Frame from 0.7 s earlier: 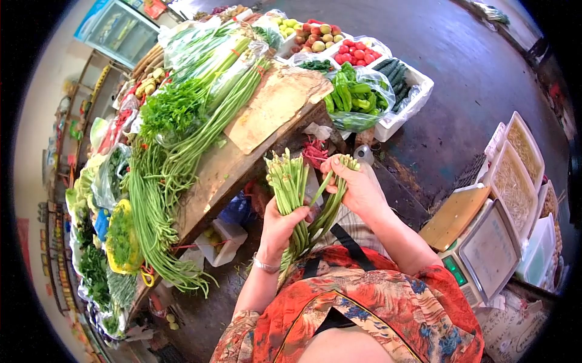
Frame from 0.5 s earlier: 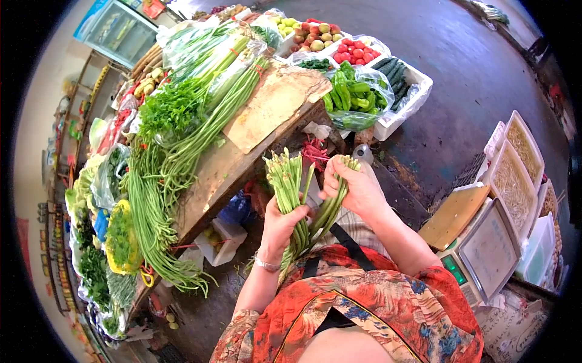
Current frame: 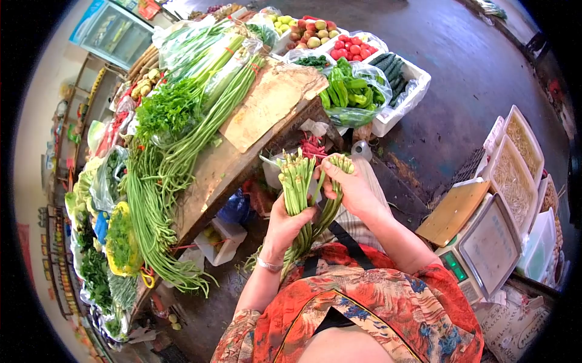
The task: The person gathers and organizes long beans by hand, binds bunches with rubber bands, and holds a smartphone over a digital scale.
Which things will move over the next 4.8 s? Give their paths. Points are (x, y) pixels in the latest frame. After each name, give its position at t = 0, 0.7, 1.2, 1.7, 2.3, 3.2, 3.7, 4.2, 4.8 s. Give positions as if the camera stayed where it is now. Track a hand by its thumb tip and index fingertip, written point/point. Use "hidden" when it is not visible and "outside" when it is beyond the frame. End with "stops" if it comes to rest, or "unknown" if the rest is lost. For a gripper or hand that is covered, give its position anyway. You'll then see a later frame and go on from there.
right hand: (326, 164)/(324, 166) (332, 160)/(330, 163) (321, 168)/(321, 162) (319, 176)/(316, 175) (322, 179)/(317, 174) (328, 172)/(327, 168) (325, 178)/(326, 170) (328, 172)/(329, 165) (333, 171)/(332, 167)

